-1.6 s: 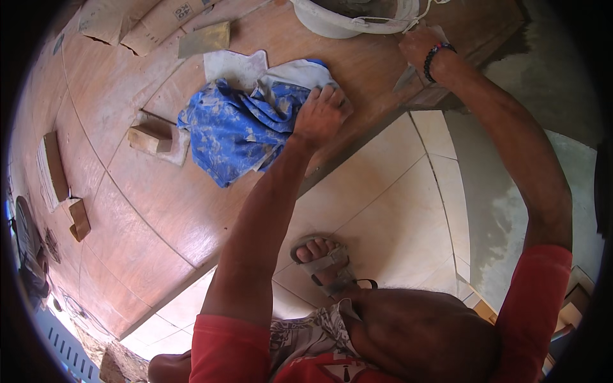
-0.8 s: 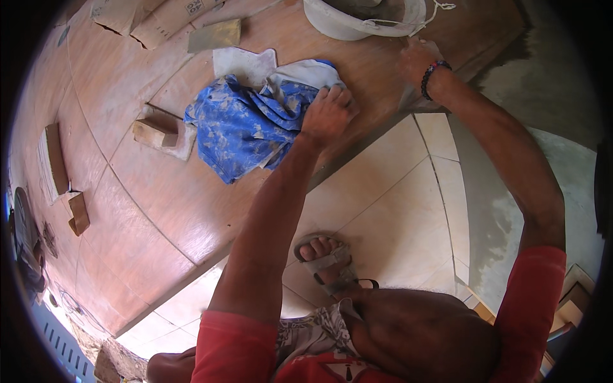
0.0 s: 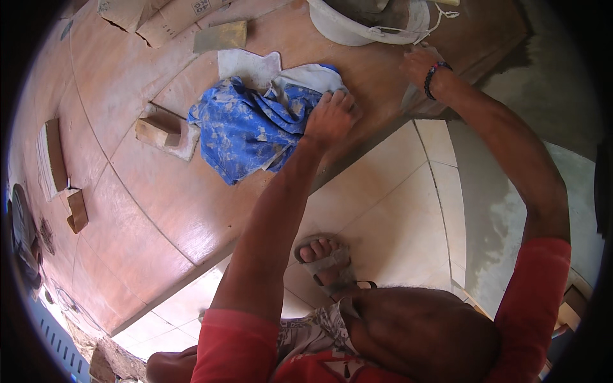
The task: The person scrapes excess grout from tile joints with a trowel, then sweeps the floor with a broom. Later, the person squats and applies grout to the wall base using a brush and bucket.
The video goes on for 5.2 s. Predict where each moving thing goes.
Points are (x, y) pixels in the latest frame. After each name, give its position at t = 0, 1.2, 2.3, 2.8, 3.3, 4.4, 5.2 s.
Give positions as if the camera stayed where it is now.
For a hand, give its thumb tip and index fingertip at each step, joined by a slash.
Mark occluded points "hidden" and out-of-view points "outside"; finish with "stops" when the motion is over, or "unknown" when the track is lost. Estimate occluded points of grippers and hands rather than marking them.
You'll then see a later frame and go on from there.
blue and white stained rag: (261, 124) (256, 120) (255, 121) (254, 122) (256, 119) (281, 98) (282, 92)
metal scraper trowel with black handle: (411, 94) (394, 90) (413, 93) (419, 88) (396, 105) (448, 105) (446, 114)
left hand: (350, 118)/(357, 112) (347, 118)/(357, 111) (345, 99)/(354, 92) (343, 97)/(352, 91) (347, 95)/(354, 89) (386, 107)/(388, 98) (369, 126)/(377, 120)
right hand: (411, 68)/(410, 70) (426, 86)/(422, 85) (428, 94)/(429, 101) (439, 87)/(442, 94) (419, 98)/(419, 97) (487, 145)/(484, 127) (487, 154)/(483, 134)

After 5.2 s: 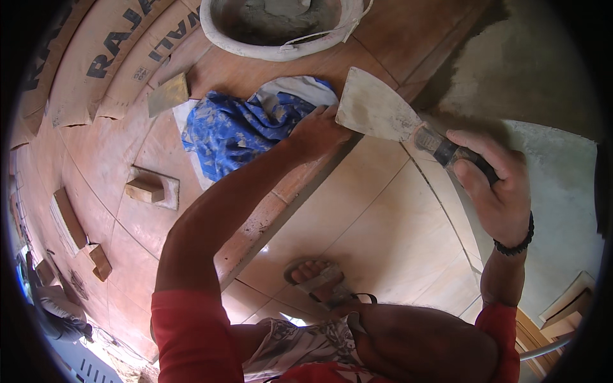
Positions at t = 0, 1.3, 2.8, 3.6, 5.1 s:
blue and white stained rag: (247, 124) (228, 147) (218, 163) (211, 187) (223, 164)
metal scraper trowel with black handle: (402, 123) (356, 123) (356, 117) (333, 127) (345, 123)
left hand: (344, 136)/(352, 127) (335, 146)/(342, 136) (302, 166)/(310, 162) (283, 206)/(291, 199) (310, 155)/(313, 148)
right hand: (464, 162)/(455, 138) (429, 152)/(417, 126) (424, 145)/(415, 120) (403, 147)/(392, 122) (408, 145)/(401, 120)

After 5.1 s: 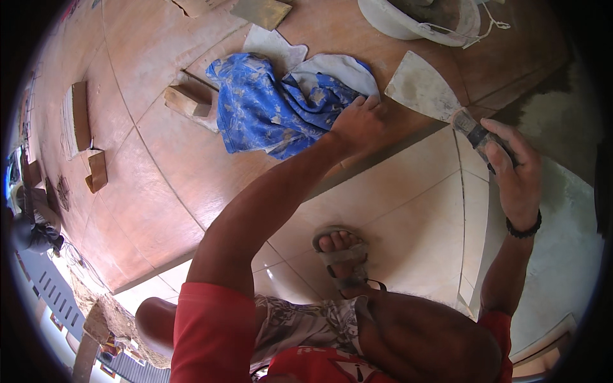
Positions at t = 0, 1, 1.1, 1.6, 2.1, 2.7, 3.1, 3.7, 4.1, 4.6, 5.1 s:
blue and white stained rag: (283, 103) (283, 106) (274, 106) (245, 94) (318, 86) (311, 86) (249, 94) (263, 97) (237, 134) (239, 141) (230, 148)
metal scraper trowel with black handle: (444, 105) (449, 109) (449, 110) (467, 114) (475, 113) (452, 90) (469, 106) (435, 121) (413, 117) (387, 92) (377, 100)
left hand: (372, 128)/(377, 123) (357, 161)/(361, 159) (334, 167)/(341, 165) (341, 101)/(348, 95) (434, 113)/(441, 102) (430, 105)/(434, 89) (316, 137)/(327, 132) (353, 104)/(356, 100) (318, 120)/(319, 115) (311, 138)/(315, 130) (290, 158)/(294, 150)
right hand: (491, 143)/(487, 123) (493, 148)/(490, 127) (493, 149)/(489, 130) (502, 152)/(500, 135) (508, 155)/(508, 138) (494, 134)/(492, 116) (506, 156)/(506, 137) (462, 140)/(458, 132) (441, 135)/(434, 128) (413, 102)/(406, 96) (404, 102)/(396, 99)

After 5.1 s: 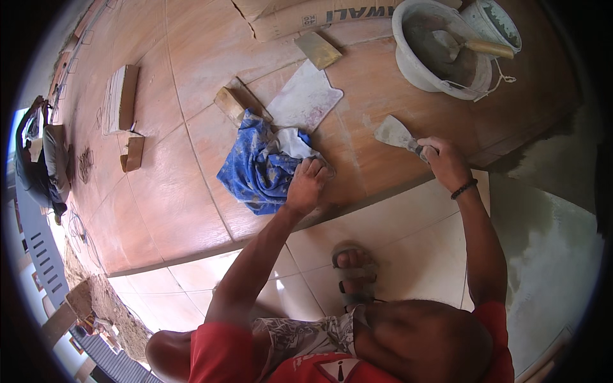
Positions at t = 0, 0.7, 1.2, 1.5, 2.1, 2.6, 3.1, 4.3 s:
blue and white stained rag: (265, 165) (265, 151) (158, 151) (173, 122) (198, 85) stops
metal scraper trowel with black handle: (404, 140) (359, 130) (353, 164) (328, 171) (255, 141) (374, 107) stops
green broom with black bristles and pale handle: hidden hidden hidden hidden hidden hidden (281, 382) (351, 360)
left hand: (323, 181)/(328, 174) (250, 162)/(251, 162) (71, 171)/(71, 152) unknown
right hand: (426, 143)/(419, 141) (416, 132)/(410, 127) (426, 154)/(422, 147) (409, 151)/(405, 144) (340, 120)/(340, 111) (421, 117)/(419, 114) (430, 140)/(433, 126) unknown

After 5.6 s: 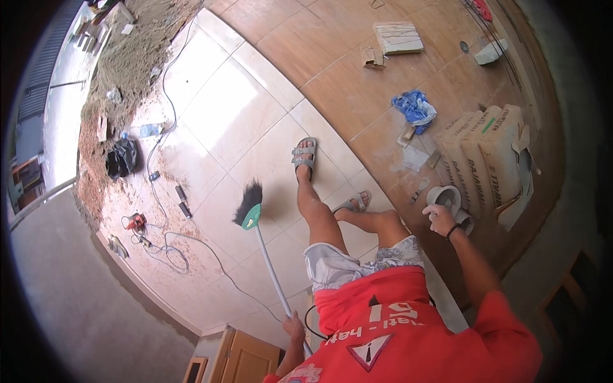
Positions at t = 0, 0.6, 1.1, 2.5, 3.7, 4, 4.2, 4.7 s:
green broom with black bristles and pale handle: (258, 230) (344, 42) (445, 126) (438, 225) (363, 118) (413, 178) (359, 136) (386, 133)
left hand: (294, 311)/(293, 316) (256, 99)/(246, 110) (419, 214)/(410, 220) (272, 172)/(269, 164) (221, 144)/(222, 142) (212, 149)/(214, 148) (212, 150)/(213, 148) (197, 171)/(199, 170)
right hand: (427, 217)/(424, 211) (310, 203)/(314, 183) (398, 291)/(405, 274) (410, 327)/(410, 320) (392, 261)/(392, 249) (424, 286)/(422, 279) (383, 235)/(382, 235) (427, 237)/(423, 239)

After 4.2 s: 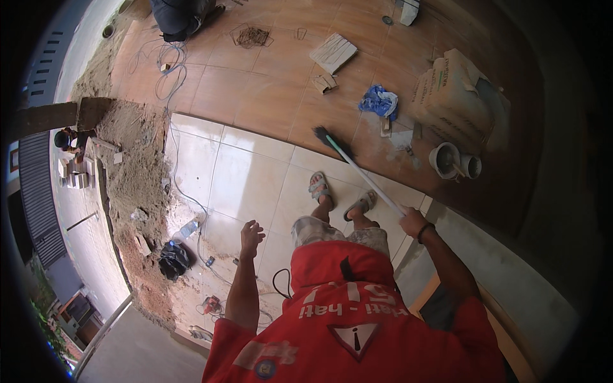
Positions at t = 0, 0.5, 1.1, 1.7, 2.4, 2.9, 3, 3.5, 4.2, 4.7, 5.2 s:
green broom with black bristles and pale handle: (348, 158) (362, 147) (306, 123) (284, 136) (271, 132) (277, 130) (260, 131) (219, 104) (152, 99) (155, 101) (177, 103)
left hand: (256, 224)/(255, 222) (252, 242)/(252, 241) (275, 253)/(275, 251) (256, 264)/(258, 263) (200, 254)/(203, 252) (195, 259)/(199, 258) (192, 253)/(196, 253) (188, 252)/(192, 252) (146, 232)/(151, 232) (144, 231)/(149, 231) (146, 217)/(150, 217)
right hand: (400, 218)/(400, 217) (427, 204)/(426, 206) (405, 166)/(400, 165) (337, 158)/(341, 160) (332, 171)/(331, 167) (319, 176)/(319, 172) (294, 167)/(296, 164) (278, 157)/(282, 153) (174, 138)/(180, 128) (177, 133)/(181, 131) (181, 204)/(192, 191)

